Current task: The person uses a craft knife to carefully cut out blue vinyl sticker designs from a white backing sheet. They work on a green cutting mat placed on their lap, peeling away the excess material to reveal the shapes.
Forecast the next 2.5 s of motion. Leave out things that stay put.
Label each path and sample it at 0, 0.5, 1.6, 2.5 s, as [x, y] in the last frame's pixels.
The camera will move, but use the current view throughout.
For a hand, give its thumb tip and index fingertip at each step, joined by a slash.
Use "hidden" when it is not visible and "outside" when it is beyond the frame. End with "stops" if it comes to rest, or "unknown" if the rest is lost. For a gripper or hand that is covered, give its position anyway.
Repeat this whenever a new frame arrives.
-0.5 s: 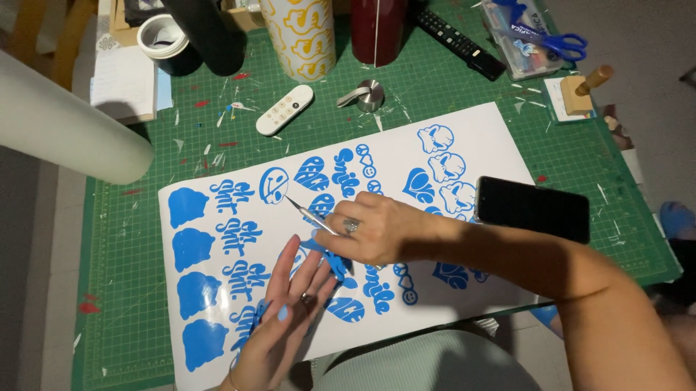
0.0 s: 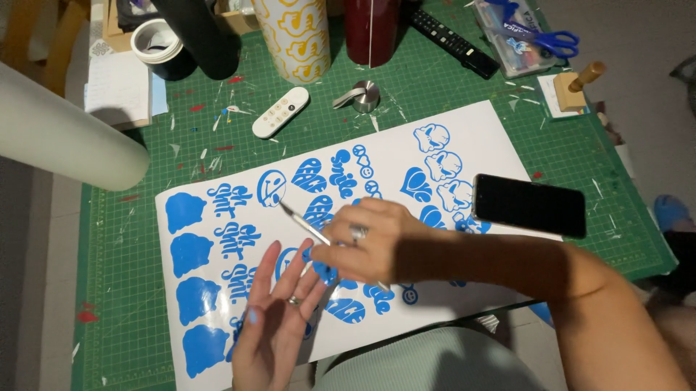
silver craft knife: [308, 227] [267, 315] [322, 226] [295, 282]
blue vinyl scraps: [323, 267] [275, 338] [265, 341] [305, 328]
left hand: [260, 300]/[278, 244] [304, 377]/[296, 328] [305, 292]/[297, 255] [325, 274]/[312, 233]
right hand: [319, 257]/[315, 250] [290, 334]/[294, 324] [322, 257]/[310, 253] [296, 319]/[312, 306]

